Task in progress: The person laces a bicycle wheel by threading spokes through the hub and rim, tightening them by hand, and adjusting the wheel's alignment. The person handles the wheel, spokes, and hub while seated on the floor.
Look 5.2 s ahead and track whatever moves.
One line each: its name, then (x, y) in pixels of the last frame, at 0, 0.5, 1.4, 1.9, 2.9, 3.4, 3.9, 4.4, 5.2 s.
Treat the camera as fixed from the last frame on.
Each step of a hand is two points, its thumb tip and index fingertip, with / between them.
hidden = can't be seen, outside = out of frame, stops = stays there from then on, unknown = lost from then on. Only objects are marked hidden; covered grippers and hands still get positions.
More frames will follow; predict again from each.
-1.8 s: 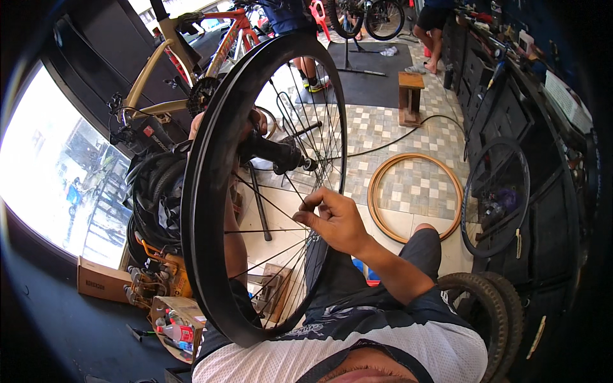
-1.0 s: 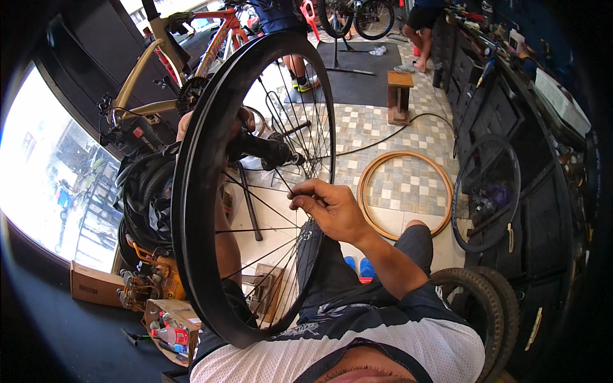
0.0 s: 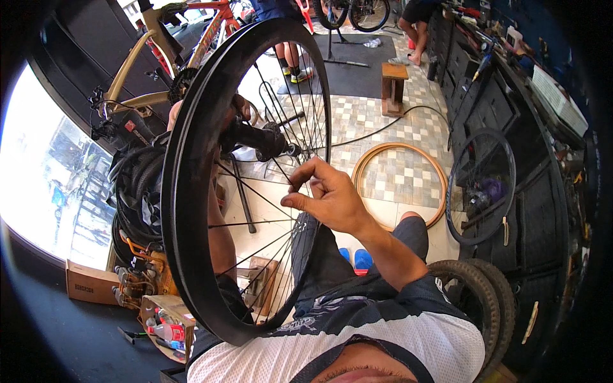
black deep-section rim with loose spokes: (245, 182) (230, 181) (218, 181) (218, 182) (376, 122) (449, 169) (462, 218) (462, 219) (468, 225)
black hub with quick-release skewer: (256, 140) (268, 134) (252, 135) (257, 139) (176, 199) (233, 210) (261, 202) (269, 207) (278, 213)
left hand: (194, 118)/(209, 99) (227, 98)/(241, 85) (203, 100)/(219, 98) (213, 99)/(232, 99) (161, 179)/(163, 176) (223, 189)/(224, 186) (254, 181)/(257, 178) (265, 185)/(267, 182) (275, 190)/(276, 186)
right hand: (284, 200)/(293, 187) (282, 196)/(291, 181) (341, 106)/(333, 84) (274, 62)/(271, 18) (413, 46)/(418, 19) (471, 135)/(485, 133) (490, 190)/(499, 196) (492, 199)/(502, 203) (501, 219)/(513, 218)

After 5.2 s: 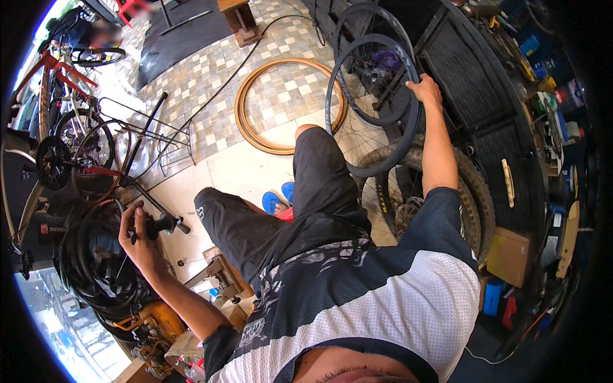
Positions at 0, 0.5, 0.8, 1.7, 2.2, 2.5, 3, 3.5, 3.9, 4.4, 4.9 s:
black hub with quick-release skewer: (159, 226) (198, 166) (231, 161) (255, 119) (236, 164) (231, 154) (228, 157) (226, 157) (223, 152) (224, 129) (214, 145)
pair of loose black spokes: hidden hidden hidden hidden (208, 150) (185, 158) (197, 157) (193, 145) (173, 140) (160, 140) (156, 138)
left hand: (140, 210)/(141, 204) (170, 142)/(183, 140) (211, 135)/(221, 133) (224, 135)/(230, 147) (180, 141)/(188, 134) (172, 144)/(183, 142) (181, 147)/(194, 140) (196, 127)/(211, 129) (140, 122)/(151, 121) (117, 139)/(138, 139) (115, 121)/(130, 124)
right hand: (408, 82)/(424, 76) (283, 120)/(286, 86) (242, 188)/(238, 153) (246, 128)/(260, 131) (237, 173)/(240, 167) (229, 168)/(230, 166) (228, 171)/(230, 165) (233, 170)/(232, 158) (229, 165)/(224, 153) (220, 147)/(225, 137) (216, 160)/(217, 145)

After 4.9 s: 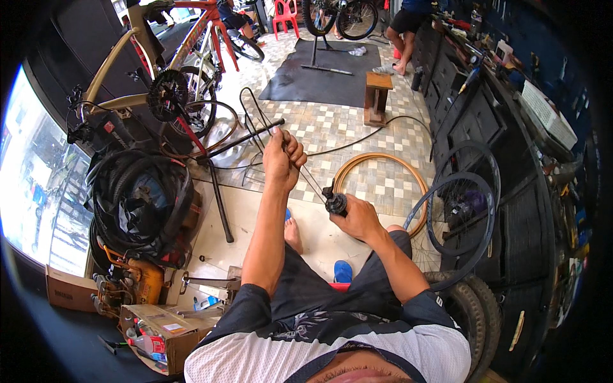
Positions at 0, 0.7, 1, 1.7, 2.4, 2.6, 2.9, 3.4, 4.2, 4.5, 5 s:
black hub with quick-release skewer: (335, 203) (336, 201) (343, 193) (345, 191) (488, 168) (522, 189) (565, 230) (564, 242) (565, 252) stops
pair of loose black spokes: (301, 167) (318, 153) (324, 167) (345, 176) (312, 198) (319, 189) (330, 194) (334, 207) (376, 247) (379, 248) hidden
left hand: (275, 126)/(286, 139) (325, 143)/(333, 159) (331, 170)/(340, 167) (334, 197)/(332, 191) (305, 217)/(304, 219) (310, 206)/(307, 210) (322, 207)/(319, 210) (322, 215)/(321, 218) (359, 272)/(356, 277) (353, 280)/(350, 282) (401, 264)/(403, 263)
right hand: (331, 215)/(336, 204) (327, 210)/(329, 198) (330, 201)/(332, 191) (341, 199)/(338, 195) (468, 165)/(464, 163) (503, 192)/(510, 192) (561, 222)/(568, 232) (564, 241)/(567, 243) (412, 247)/(411, 245) (380, 277)/(372, 270) (527, 257)/(529, 251)

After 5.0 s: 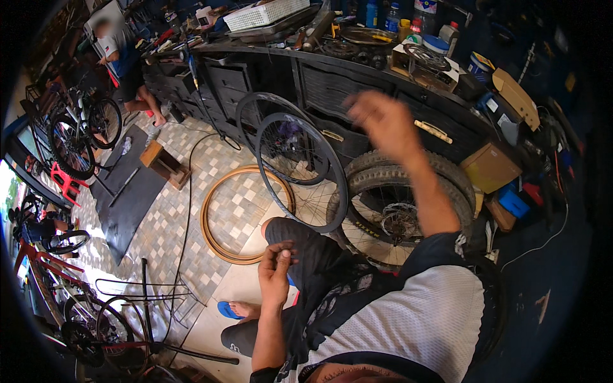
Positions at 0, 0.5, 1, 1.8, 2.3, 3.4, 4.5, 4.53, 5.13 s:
left hand: (286, 251)/(289, 246) (270, 256)/(273, 253) (260, 266)/(261, 262) (213, 297)/(212, 297) (224, 317)/(223, 318) (223, 304)/(221, 307) (232, 284)/(232, 286) (233, 286)/(233, 288) (231, 294)/(230, 296)
right hand: (352, 112)/(348, 107) (452, 66)/(451, 59) (436, 48)/(439, 44) (240, 277)/(242, 274) (271, 266)/(271, 263) (268, 277)/(269, 272) (403, 61)/(405, 53) (406, 57)/(410, 50) (399, 65)/(397, 61)

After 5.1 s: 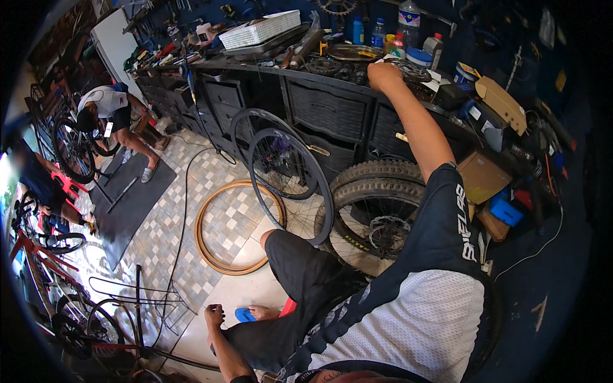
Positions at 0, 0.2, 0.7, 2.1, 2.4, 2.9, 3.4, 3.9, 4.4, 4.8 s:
silver disc brake rotor: (410, 70) (410, 70) (410, 70) (410, 70) (410, 70) (410, 70) (403, 70) (410, 63) (458, 58) (504, 99)
left hand: (219, 303)/(219, 305) (220, 301)/(220, 303) (223, 301)/(224, 302) (229, 303)/(230, 305) (229, 302)/(229, 304) (228, 302)/(228, 305) (229, 302)/(229, 305) stops
right hand: (379, 80)/(378, 76) (379, 79)/(381, 74) (327, 106)/(331, 98) (349, 75)/(365, 67) (350, 73)/(365, 60) (435, 55)/(441, 51) (399, 85)/(405, 65) (411, 73)/(413, 66) (458, 63)/(454, 56) (505, 94)/(508, 91)

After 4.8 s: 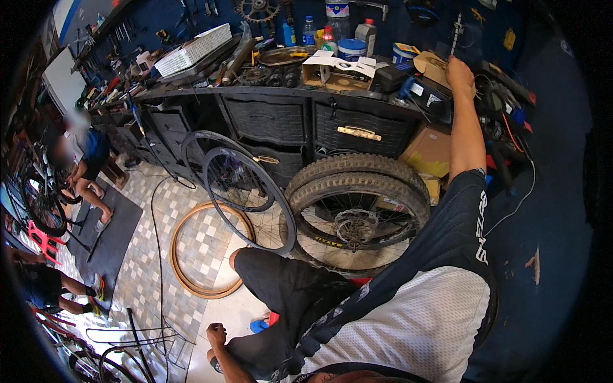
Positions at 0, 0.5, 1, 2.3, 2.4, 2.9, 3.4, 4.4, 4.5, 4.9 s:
black bicycle hub: hidden hidden hidden hidden hidden hidden hidden (343, 42) (354, 36) (336, 22)
right hand: (447, 64)/(450, 60) (397, 50)/(412, 42) (347, 63)/(344, 56) (368, 45)/(369, 42) (385, 41)/(385, 39) (455, 61)/(459, 58) (435, 50)/(438, 48) (339, 51)/(346, 41) (339, 40)/(348, 38) (335, 5)/(321, 10)

